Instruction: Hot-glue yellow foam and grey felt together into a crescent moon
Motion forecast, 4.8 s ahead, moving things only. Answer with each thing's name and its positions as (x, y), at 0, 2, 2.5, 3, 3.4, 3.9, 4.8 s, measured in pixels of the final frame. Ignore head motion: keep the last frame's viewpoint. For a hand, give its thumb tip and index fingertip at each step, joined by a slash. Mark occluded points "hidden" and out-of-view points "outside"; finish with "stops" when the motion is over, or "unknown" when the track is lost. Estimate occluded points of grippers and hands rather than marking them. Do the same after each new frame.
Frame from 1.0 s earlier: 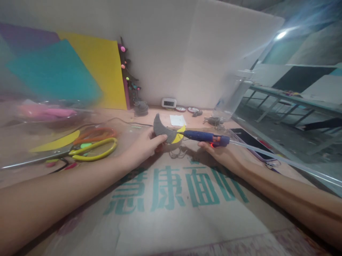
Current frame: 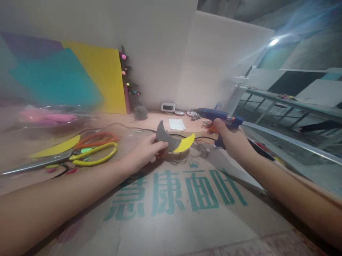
grey felt and yellow foam crescent moon: (173, 143) (161, 130) (176, 139) (181, 147) (176, 138) (167, 130) (175, 138)
blue hot glue gun: (219, 119) (190, 120) stops
left hand: (169, 144)/(165, 146) (153, 127)/(159, 130) (171, 138)/(172, 139) (175, 147)/(170, 135) (173, 140)/(168, 142) (164, 131)/(163, 133) (171, 141)/(167, 143)

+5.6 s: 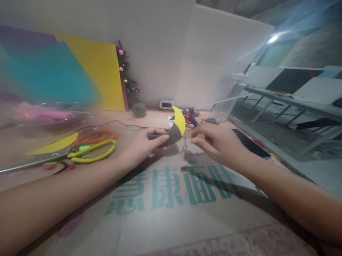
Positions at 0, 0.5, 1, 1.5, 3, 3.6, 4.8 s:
grey felt and yellow foam crescent moon: (175, 132) (180, 143) (171, 134) (171, 136) (176, 147) (180, 152) (180, 138)
left hand: (170, 136)/(166, 137) (176, 152)/(173, 156) (172, 142)/(171, 147) (172, 143)/(172, 146) (179, 153)/(182, 155) (180, 164)/(183, 165) (173, 136)/(170, 126)
right hand: (190, 140)/(193, 142) (187, 141)/(189, 147) (182, 148)/(181, 151) (183, 159)/(184, 162) (182, 172)/(181, 170) (192, 163)/(186, 160) (191, 132)/(193, 142)

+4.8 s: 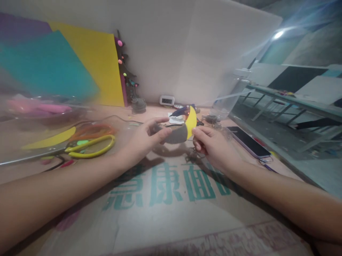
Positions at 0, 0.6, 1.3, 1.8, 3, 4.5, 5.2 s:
grey felt and yellow foam crescent moon: (181, 134) (170, 131) (176, 139) (174, 144) (171, 138) (176, 135) (175, 134)
left hand: (173, 131)/(170, 122) (171, 129)/(172, 131) (174, 143)/(176, 139) (173, 149)/(181, 144) (174, 143)/(173, 128) (167, 146)/(170, 140) (169, 145)/(168, 136)
right hand: (192, 128)/(193, 139) (179, 153)/(178, 158) (180, 163)/(180, 163) (196, 136)/(193, 138) (185, 137)/(189, 144) (194, 129)/(184, 133) (189, 135)/(185, 139)

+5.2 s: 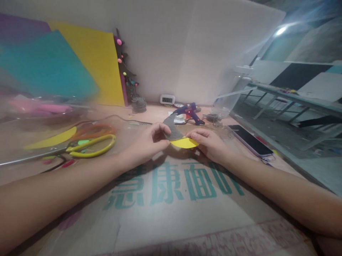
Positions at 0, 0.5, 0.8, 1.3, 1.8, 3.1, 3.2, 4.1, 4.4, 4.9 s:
grey felt and yellow foam crescent moon: (176, 133) (179, 140) (178, 137) stops
left hand: (169, 144)/(168, 136) (170, 149)/(174, 142) (177, 145)/(173, 121) (176, 147)/(176, 152) (180, 151)/(181, 151) (176, 138)/(174, 147) (176, 138)/(174, 147) (177, 146)/(175, 151) (178, 144)/(175, 151) (178, 140)/(173, 149)
right hand: (190, 134)/(185, 138) (183, 145)/(184, 148) (182, 146)/(184, 149) (181, 146)/(183, 150) (181, 147)/(182, 150) (184, 142)/(186, 148) (183, 141)/(185, 148) (182, 146)/(183, 151) (182, 146)/(184, 151) (184, 140)/(187, 145)

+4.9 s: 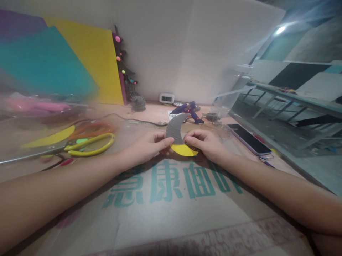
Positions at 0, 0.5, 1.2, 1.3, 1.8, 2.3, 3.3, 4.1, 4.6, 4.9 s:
grey felt and yellow foam crescent moon: (175, 136) (173, 133) (174, 135) (176, 137) (179, 137) (176, 135) (173, 132) (170, 126) stops
left hand: (177, 139)/(172, 148) (175, 135)/(169, 145) (176, 137)/(171, 146) (176, 138)/(172, 147) (178, 142)/(174, 148) (174, 138)/(171, 145) (175, 136)/(171, 143) (173, 136)/(170, 139) (174, 139)/(171, 142) (175, 139)/(172, 143)
right hand: (184, 139)/(186, 143) (200, 130)/(198, 132) (202, 119)/(195, 121) (187, 130)/(182, 130) (180, 145)/(186, 152) (181, 143)/(182, 147) (185, 137)/(184, 142) (184, 139)/(184, 139) (200, 120)/(201, 115) (192, 121)/(193, 112)

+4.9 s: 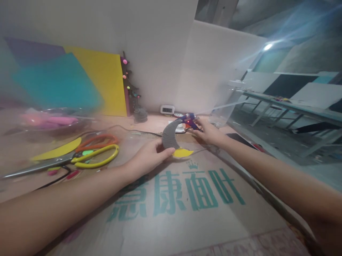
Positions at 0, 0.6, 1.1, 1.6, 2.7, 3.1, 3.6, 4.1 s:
grey felt and yellow foam crescent moon: (170, 139) (170, 139) (166, 135) stops
blue hot glue gun: (189, 120) (195, 121) (205, 141) hidden (200, 147) (201, 147) (201, 147) (201, 142)
left hand: (176, 150)/(173, 153) (174, 148)/(173, 150) (170, 144)/(169, 146) stops
right hand: (192, 131)/(192, 123) (192, 127)/(194, 131) (200, 145)/(200, 145) unknown

